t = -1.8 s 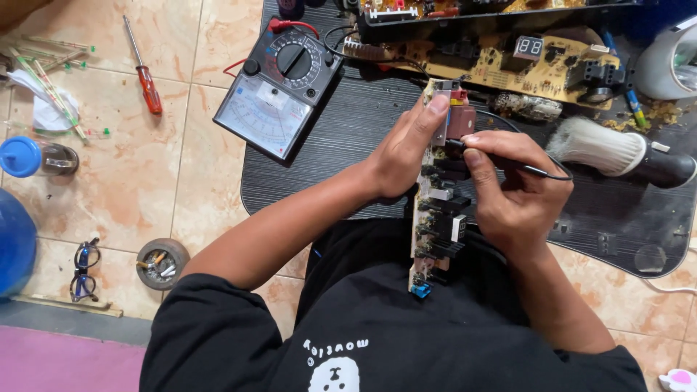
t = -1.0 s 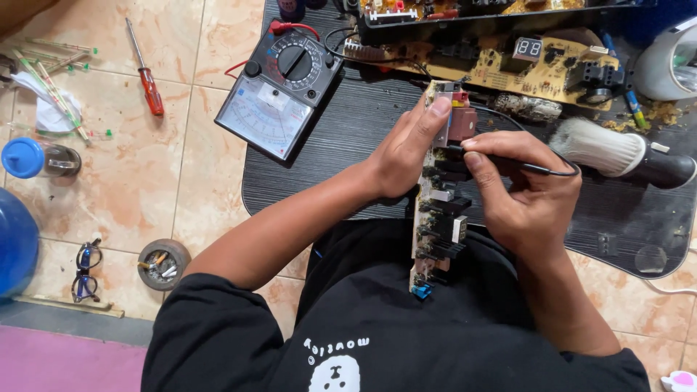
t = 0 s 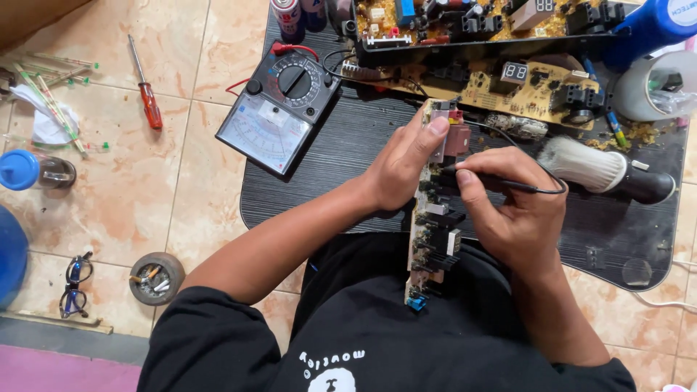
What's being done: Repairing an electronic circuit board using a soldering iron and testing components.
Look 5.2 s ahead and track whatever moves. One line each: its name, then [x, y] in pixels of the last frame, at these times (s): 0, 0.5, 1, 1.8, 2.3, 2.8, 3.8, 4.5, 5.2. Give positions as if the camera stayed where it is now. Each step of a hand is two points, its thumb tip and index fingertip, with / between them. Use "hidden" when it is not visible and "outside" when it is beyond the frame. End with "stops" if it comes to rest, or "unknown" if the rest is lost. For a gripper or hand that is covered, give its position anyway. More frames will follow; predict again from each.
long circuit board with brown transformer: [433, 204] [434, 202] [436, 203] [435, 205] [438, 208] [436, 206] [436, 201] [435, 201] [423, 189]
black multimeter test probe: [490, 180] [490, 176] [494, 177] [498, 182] [495, 182] [492, 184] [494, 177] [489, 173] [515, 144]
left hand: [443, 117]/[465, 124] [442, 116]/[457, 132] [445, 117]/[456, 139] [437, 120]/[457, 111] [436, 125]/[454, 116] [436, 120]/[452, 110] [424, 110]/[444, 99] [423, 111]/[452, 106] [415, 89]/[467, 120]
right hand: [466, 168]/[462, 168] [466, 167]/[462, 167] [470, 166]/[462, 168] [470, 166]/[471, 165] [467, 167]/[468, 167] [463, 170]/[465, 169] [468, 164]/[470, 161] [457, 159]/[460, 155] [496, 136]/[491, 123]

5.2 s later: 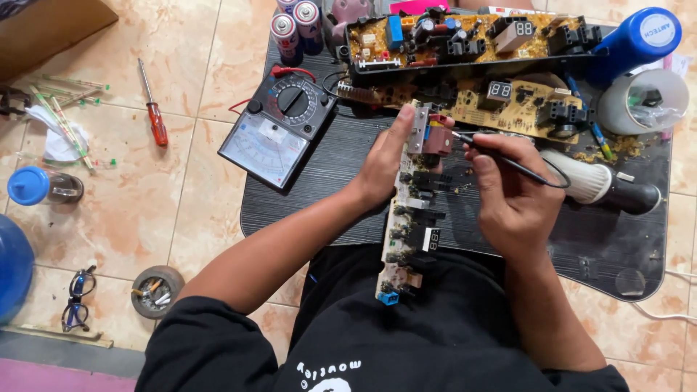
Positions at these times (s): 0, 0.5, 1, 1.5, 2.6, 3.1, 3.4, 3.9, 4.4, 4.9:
long circuit board with brown transformer: [415, 201] [417, 209] stops
black multimeter test probe: [499, 158] [481, 151] [482, 152] [474, 170] [475, 176] [478, 178] [476, 179] [479, 175] [482, 184] [475, 190]
left hand: [405, 108]/[455, 136] [423, 122]/[462, 141] [419, 128]/[458, 153] [421, 124]/[452, 146] [422, 126]/[454, 146] [421, 127]/[451, 150] [421, 127]/[453, 149] [419, 128]/[451, 150] [429, 126]/[457, 140] [417, 123]/[458, 133]
right hand: [481, 150]/[476, 139] [452, 148]/[452, 143] [458, 146]/[458, 142] [443, 164]/[445, 163] [443, 167]/[443, 165] [447, 171]/[447, 171] [446, 173]/[446, 170] [447, 169]/[451, 167] [452, 173]/[454, 172] [445, 173]/[445, 173]

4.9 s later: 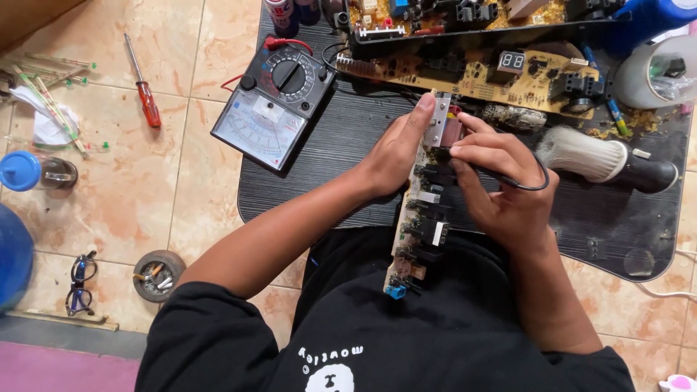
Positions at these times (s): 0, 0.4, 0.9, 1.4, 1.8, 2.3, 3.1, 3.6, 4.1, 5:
long circuit board with brown transformer: [423, 195] [425, 198] [426, 198] [426, 198] [427, 198] [428, 197] [427, 198] [427, 197] [426, 195] [421, 175]
black multimeter test probe: [485, 171] [488, 163] [489, 166] [489, 164] [493, 163] [493, 163] [488, 166] [499, 164] [489, 167] [597, 158]
left hand: [422, 99]/[465, 110] [432, 106]/[468, 121] [426, 101]/[462, 119] [435, 98]/[465, 112] [439, 102]/[454, 140] [440, 102]/[471, 125] [440, 105]/[467, 126] [441, 102]/[471, 134] [438, 101]/[447, 141] [470, 99]/[469, 75]
right hand: [452, 153]/[452, 153] [456, 154]/[459, 155] [454, 157]/[456, 161] [461, 156]/[462, 157] [466, 155]/[463, 154] [466, 155]/[463, 155] [462, 156]/[459, 156] [474, 155]/[471, 152] [460, 161]/[457, 156] [582, 143]/[579, 136]

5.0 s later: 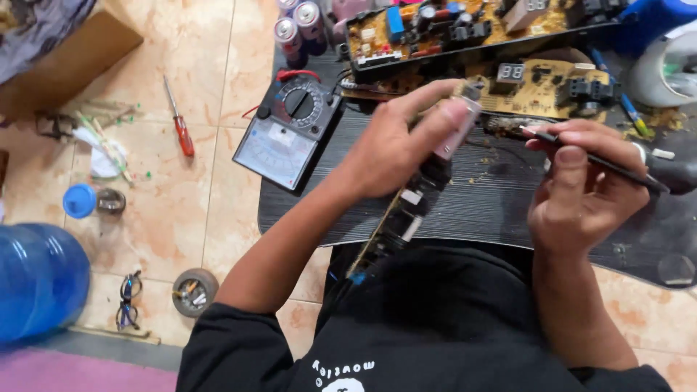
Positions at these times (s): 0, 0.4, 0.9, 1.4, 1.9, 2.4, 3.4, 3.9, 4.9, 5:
long circuit board with brown transformer: [419, 183] [416, 171] [415, 170] [416, 190] [418, 187] [423, 191] stops
black multimeter test probe: [594, 159] [611, 139] [578, 139] [506, 203] [500, 213] [507, 209] [505, 212] [511, 216] [504, 223] [504, 222]
left hand: [457, 110]/[463, 85] [480, 152]/[457, 101] [421, 84]/[482, 92] [416, 119]/[472, 135] [424, 135]/[465, 151] [430, 133]/[467, 158] [424, 132]/[466, 159] [427, 136]/[466, 165] [424, 134]/[418, 176] [424, 134]/[430, 177]
right hand: [576, 145]/[575, 138] [595, 124]/[592, 117] [558, 131]/[562, 110] [494, 195]/[494, 187] [472, 204]/[474, 196] [480, 204]/[475, 198] [476, 203]/[472, 199] [481, 206]/[475, 203] [471, 204]/[469, 206] [470, 207]/[468, 206]

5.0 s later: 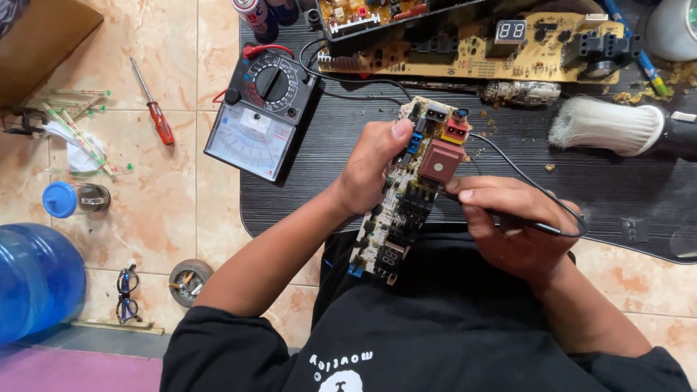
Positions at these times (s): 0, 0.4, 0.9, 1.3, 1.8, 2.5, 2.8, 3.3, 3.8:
black multimeter test probe: [504, 215] [504, 210] [501, 210] [506, 206] [508, 201] [507, 202] [506, 201] [504, 208] [509, 207]
left hand: [410, 122]/[420, 168] [404, 121]/[432, 162] [406, 120]/[422, 167] [412, 124]/[399, 163] [408, 123]/[386, 157] [414, 127]/[390, 157] [411, 126]/[406, 166] [412, 123]/[411, 168] [412, 128]/[389, 161]
right hand: [466, 198]/[464, 198] [472, 198]/[467, 195] [464, 200]/[461, 196] [468, 199]/[469, 196] [476, 195]/[475, 189] [469, 193]/[466, 193] [464, 191]/[464, 194] [453, 195]/[453, 195] [479, 197]/[475, 193]

